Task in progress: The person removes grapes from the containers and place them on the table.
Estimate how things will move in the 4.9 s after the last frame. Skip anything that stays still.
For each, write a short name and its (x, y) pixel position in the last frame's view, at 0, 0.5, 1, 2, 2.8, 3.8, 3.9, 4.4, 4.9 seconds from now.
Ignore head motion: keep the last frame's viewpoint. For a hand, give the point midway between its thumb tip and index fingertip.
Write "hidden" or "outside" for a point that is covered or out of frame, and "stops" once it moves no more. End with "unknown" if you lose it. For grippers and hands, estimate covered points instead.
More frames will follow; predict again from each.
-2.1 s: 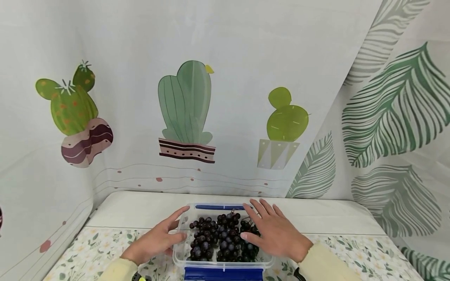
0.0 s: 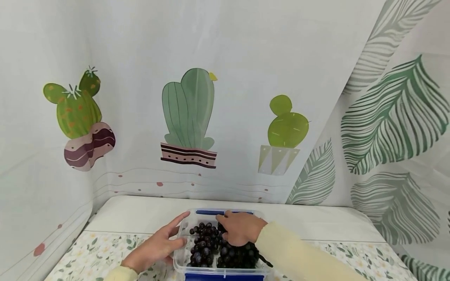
bunch of dark purple grapes: (228, 244) (228, 244) (226, 245) (224, 245) (222, 246) (222, 246) (222, 246) (225, 243) (228, 232)
right hand: (220, 230) (225, 229) (218, 231) (220, 236) (215, 241) (219, 244) (219, 243) (222, 237) (228, 225)

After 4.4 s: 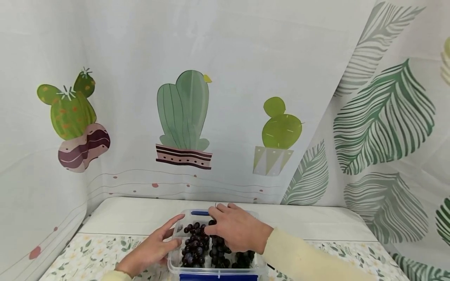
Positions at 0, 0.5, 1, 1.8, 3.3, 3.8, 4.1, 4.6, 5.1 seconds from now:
bunch of dark purple grapes: (219, 243) (223, 232) (224, 229) (225, 221) (227, 210) (238, 209) (243, 208) (254, 207) (266, 206)
right hand: (217, 238) (222, 225) (223, 219) (227, 210) (229, 194) (241, 191) (248, 191) (260, 191) (272, 191)

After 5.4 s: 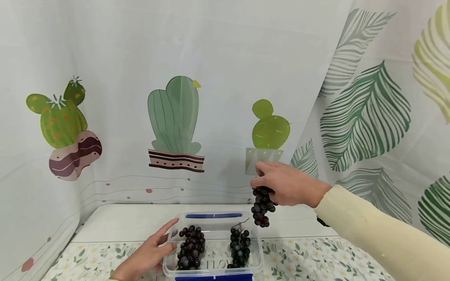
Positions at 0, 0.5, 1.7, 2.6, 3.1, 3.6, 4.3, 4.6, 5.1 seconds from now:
bunch of dark purple grapes: (262, 205) (271, 206) (292, 209) (305, 209) (313, 209) (321, 210) (337, 210) (339, 213) (338, 216)
right hand: (269, 189) (277, 191) (297, 196) (313, 198) (321, 198) (328, 199) (341, 202) (343, 203) (343, 207)

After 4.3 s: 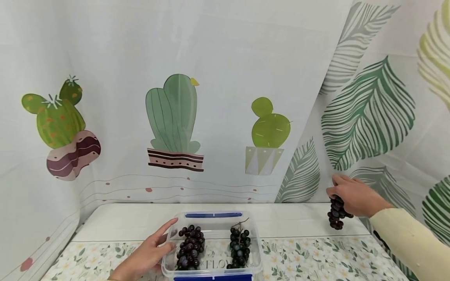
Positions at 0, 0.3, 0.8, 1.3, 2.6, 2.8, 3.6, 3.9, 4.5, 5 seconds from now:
bunch of dark purple grapes: (338, 210) (341, 213) (340, 216) (336, 219) (325, 223) (322, 223) (316, 224) (313, 224) (310, 225) (308, 227)
right hand: (343, 201) (344, 203) (345, 207) (339, 211) (324, 221) (322, 222) (313, 225) (310, 226) (306, 229) (302, 231)

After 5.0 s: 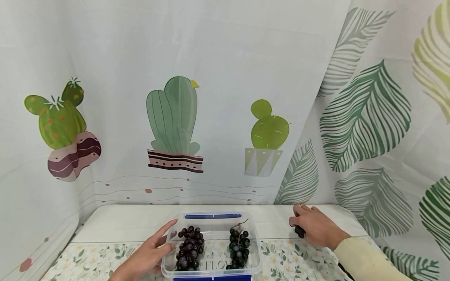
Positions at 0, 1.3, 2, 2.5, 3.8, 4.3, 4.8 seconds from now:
bunch of dark purple grapes: (307, 228) (304, 229) (298, 227) stops
right hand: (301, 232) (290, 235) (284, 236) (280, 239) (269, 231) (263, 230) (257, 227)

